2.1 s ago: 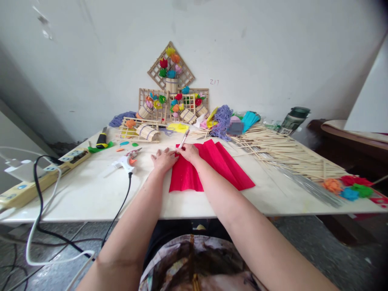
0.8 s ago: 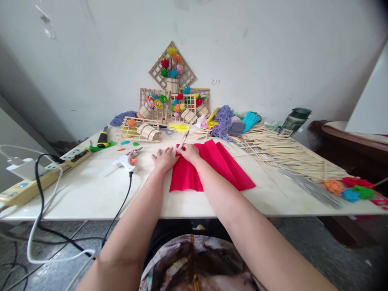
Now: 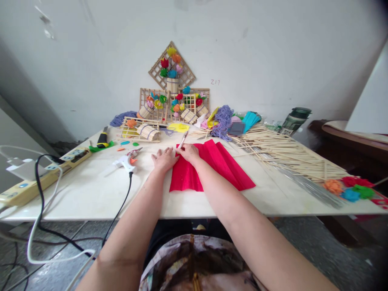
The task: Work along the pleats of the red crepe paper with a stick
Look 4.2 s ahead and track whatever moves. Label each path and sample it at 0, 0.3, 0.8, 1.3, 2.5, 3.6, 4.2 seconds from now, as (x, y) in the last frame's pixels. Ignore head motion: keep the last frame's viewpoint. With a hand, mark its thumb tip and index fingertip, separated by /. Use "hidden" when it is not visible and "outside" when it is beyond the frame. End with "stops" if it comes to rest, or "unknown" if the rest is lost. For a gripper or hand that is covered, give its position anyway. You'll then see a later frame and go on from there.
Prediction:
white pen-like stick: (183, 140) (183, 140) (185, 139) (188, 137) (200, 136) (191, 144) (195, 143)
small yellow petal template: hidden hidden (179, 151) hidden (174, 147) (183, 148) (188, 148)
right hand: (175, 149)/(178, 149) (176, 149)/(178, 149) (176, 148)/(179, 148) (178, 145)/(180, 148) (189, 138)/(187, 142) (185, 146)/(183, 141) (192, 146)/(190, 141)

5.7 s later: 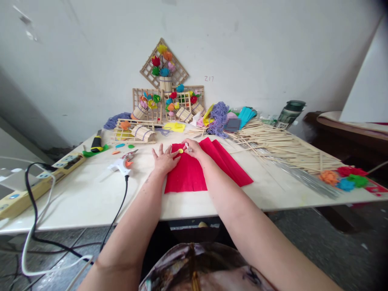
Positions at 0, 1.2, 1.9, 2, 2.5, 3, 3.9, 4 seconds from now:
white pen-like stick: (188, 148) (186, 148) (186, 148) (186, 148) (187, 147) (187, 144) (185, 138) (185, 138)

